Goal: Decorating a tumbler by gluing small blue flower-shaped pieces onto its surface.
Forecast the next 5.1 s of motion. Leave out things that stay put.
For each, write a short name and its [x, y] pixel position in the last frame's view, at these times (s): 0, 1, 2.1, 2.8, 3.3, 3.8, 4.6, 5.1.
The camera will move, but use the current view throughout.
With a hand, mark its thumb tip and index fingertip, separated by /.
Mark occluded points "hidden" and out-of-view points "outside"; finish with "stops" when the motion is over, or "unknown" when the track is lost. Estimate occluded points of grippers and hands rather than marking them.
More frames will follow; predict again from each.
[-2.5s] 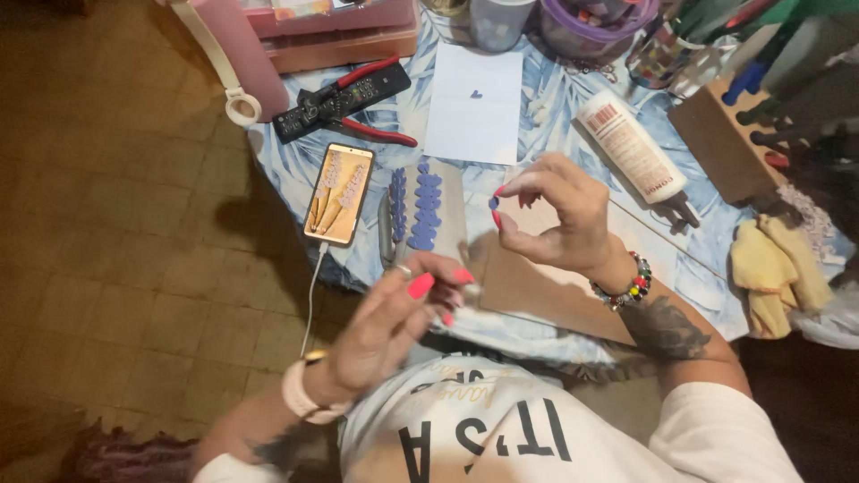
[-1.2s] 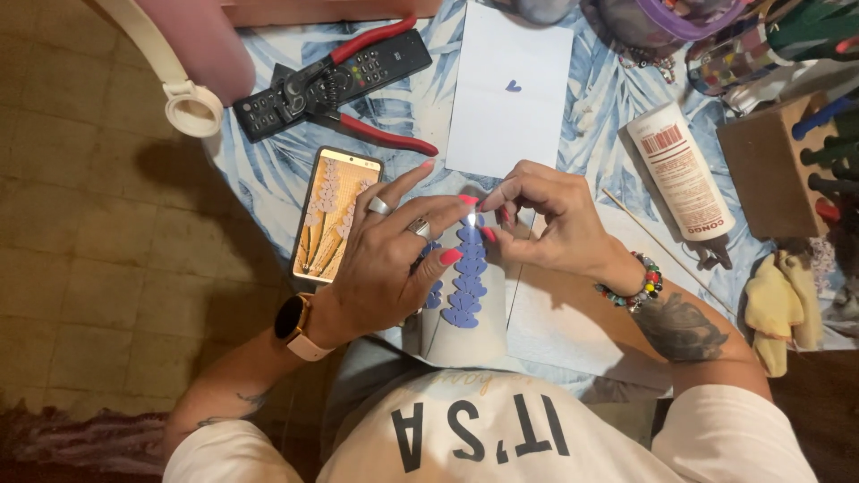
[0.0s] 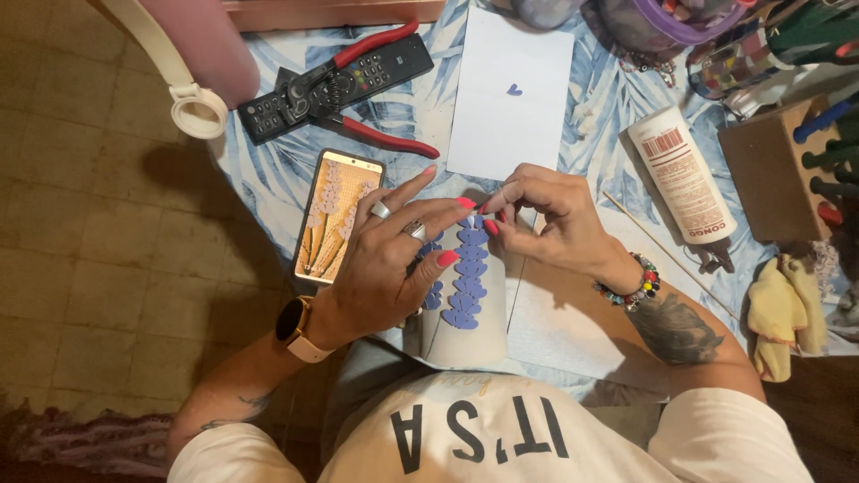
left hand: [453, 254]/[470, 212] [452, 256]/[470, 209] [461, 278]/[466, 214] [461, 277]/[466, 214] [460, 277]/[466, 214] [459, 277]/[463, 214] [414, 232]/[422, 196] [439, 327]/[441, 290]
right hand: [489, 224]/[488, 209] [487, 227]/[487, 211] [495, 215]/[485, 210] [495, 213]/[486, 208] [501, 222]/[496, 217] [501, 225]/[492, 223] [700, 257]/[705, 245] [557, 107]/[553, 96]

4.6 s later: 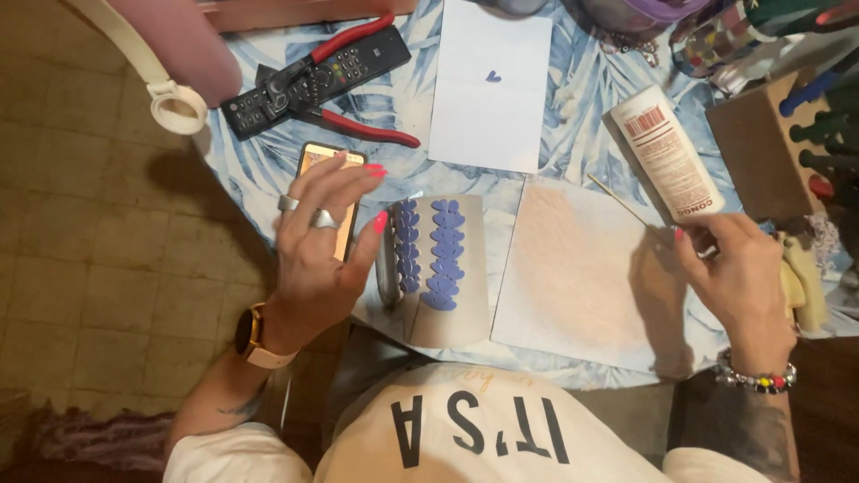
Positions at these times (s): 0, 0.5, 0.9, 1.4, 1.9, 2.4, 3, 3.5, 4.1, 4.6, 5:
small blue petal piece: [491, 75] [491, 75] [491, 75] hidden hidden hidden [562, 345] [585, 368] [584, 383] [571, 422] [605, 399]
white glue bottle: [668, 157] [668, 157] [668, 157] [668, 157] [668, 157] [668, 157] [668, 157] [668, 157] [668, 157] [665, 152] outside
left hand: [372, 214]/[377, 178] [390, 301]/[388, 264] [386, 271]/[387, 233] [391, 286]/[392, 249] [466, 398]/[475, 366] [575, 446]/[582, 427] [588, 418]/[599, 405] [611, 426]/[604, 412] [601, 424]/[594, 407] [570, 440]/[577, 437] [613, 419]/[591, 421]
right hand: [678, 232]/[684, 219] [526, 89]/[521, 78] [493, 79]/[505, 70] [486, 71]/[500, 67] [537, 121]/[557, 154] [612, 300]/[618, 289] [579, 358]/[595, 321] [592, 357]/[611, 325] [595, 385]/[602, 343] [672, 220]/[712, 203] outside

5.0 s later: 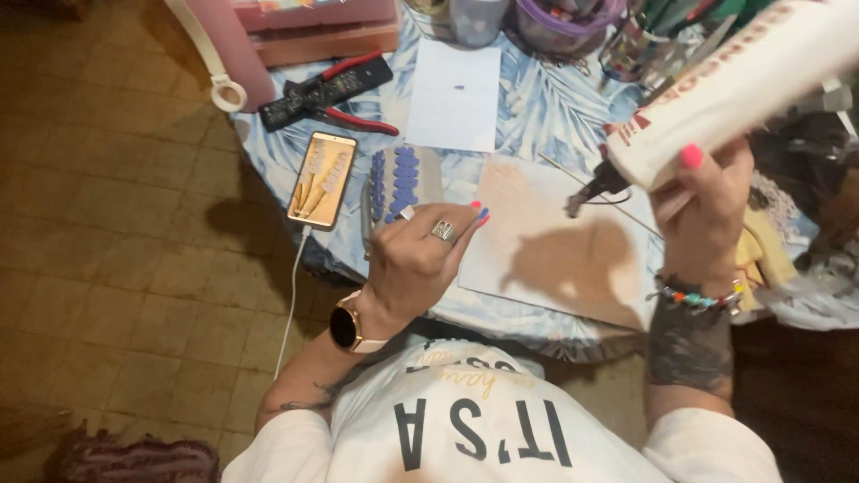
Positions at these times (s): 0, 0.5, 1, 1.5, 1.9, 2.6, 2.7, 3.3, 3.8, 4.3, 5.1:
small blue petal piece: [483, 212] [484, 218] [490, 226] [497, 237] hidden hidden hidden hidden [468, 209] [454, 168] [410, 126]
white glue bottle: [732, 81] [715, 180] [730, 181] [723, 188] [731, 205] [733, 249] [733, 251] [721, 129] [599, 137] [590, 152] [590, 152]
left hand: [483, 216]/[468, 221] [476, 220]/[452, 243] [489, 229]/[484, 225] [497, 233]/[482, 231] [495, 233]/[484, 236] [481, 230]/[458, 270] [485, 230]/[464, 265] [499, 239]/[477, 239] [469, 215]/[449, 218] [435, 167]/[435, 176] [401, 115]/[404, 148]
right hand: [683, 154]/[679, 87] [629, 231]/[698, 161] [670, 229]/[672, 155] [662, 241]/[672, 172] [654, 259]/[646, 197] [647, 287]/[674, 208] [647, 287]/[674, 208] [634, 189]/[663, 130] [606, 165]/[630, 148] [490, 181]/[489, 173] [422, 127]/[415, 125]

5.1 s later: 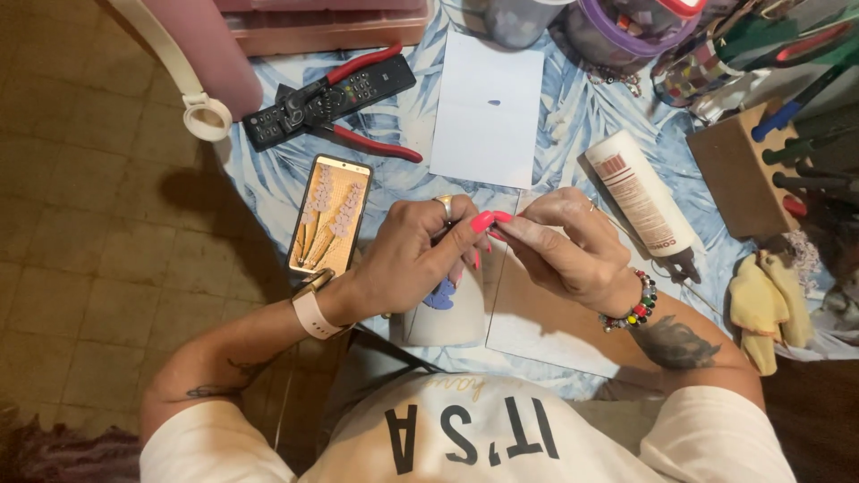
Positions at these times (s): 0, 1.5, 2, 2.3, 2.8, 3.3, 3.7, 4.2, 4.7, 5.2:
small blue petal piece: [491, 225] [464, 209] stops
left hand: [483, 215]/[480, 251] [419, 212]/[443, 180] [419, 219]/[453, 188] [422, 213]/[451, 192] [419, 216]/[450, 177] [439, 249]/[432, 188] [441, 249]/[433, 188] [439, 246]/[432, 191] [420, 245]/[410, 178] [394, 332]/[382, 266]
right hand: [506, 226]/[498, 226] [483, 208]/[467, 193] [481, 207]/[465, 194] [475, 208]/[464, 193] [470, 207]/[464, 192] [475, 205]/[458, 191] [479, 202]/[460, 193] [471, 206]/[460, 192] [562, 187]/[558, 177] [658, 263]/[704, 235]

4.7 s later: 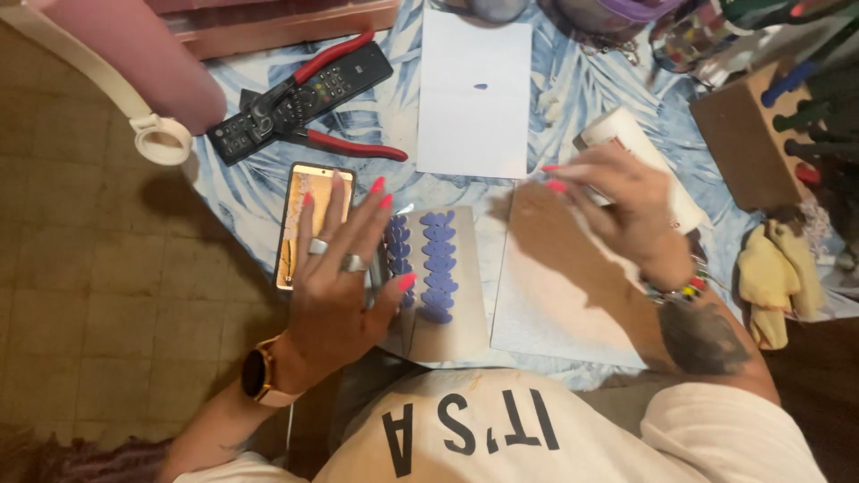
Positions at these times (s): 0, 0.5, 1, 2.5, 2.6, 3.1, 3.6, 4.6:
thin wooden skewer: [643, 232] [643, 232] [643, 232] [593, 351] [565, 325] [596, 296] [600, 300] [589, 315]
left hand: [407, 278]/[389, 205] [384, 395]/[365, 317] [500, 463]/[488, 407] [382, 243]/[391, 206] [387, 223]/[391, 201] [404, 212]/[406, 192] [402, 210]/[404, 194] [399, 216]/[404, 200]
right hand: [558, 188]/[553, 177] [663, 252]/[711, 221] [678, 200]/[716, 201] [547, 294]/[526, 259] [506, 266]/[500, 251] [504, 251]/[488, 236] [500, 245]/[485, 235] [489, 254]/[473, 242]

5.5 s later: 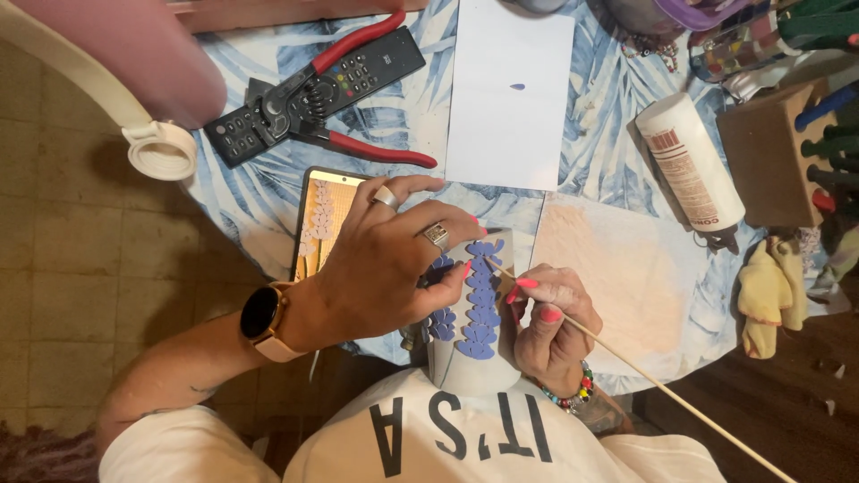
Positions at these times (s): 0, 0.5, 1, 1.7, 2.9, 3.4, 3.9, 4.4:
thin wooden skewer: [648, 376] [643, 377] [657, 376] [655, 377] [637, 373] [640, 370] [635, 373] [694, 318]
left hand: [458, 260]/[480, 234] [459, 263]/[480, 237] [460, 263]/[482, 226] [459, 266]/[494, 241] [450, 273]/[474, 231] [453, 271]/[476, 235] [450, 271]/[470, 226] [451, 277]/[457, 256]
right hand: [552, 311]/[522, 287] [545, 308]/[517, 287] [564, 312]/[540, 288] [556, 311]/[530, 287] [556, 308]/[530, 283] [557, 307]/[529, 282] [553, 313]/[523, 291] [578, 280]/[579, 284]

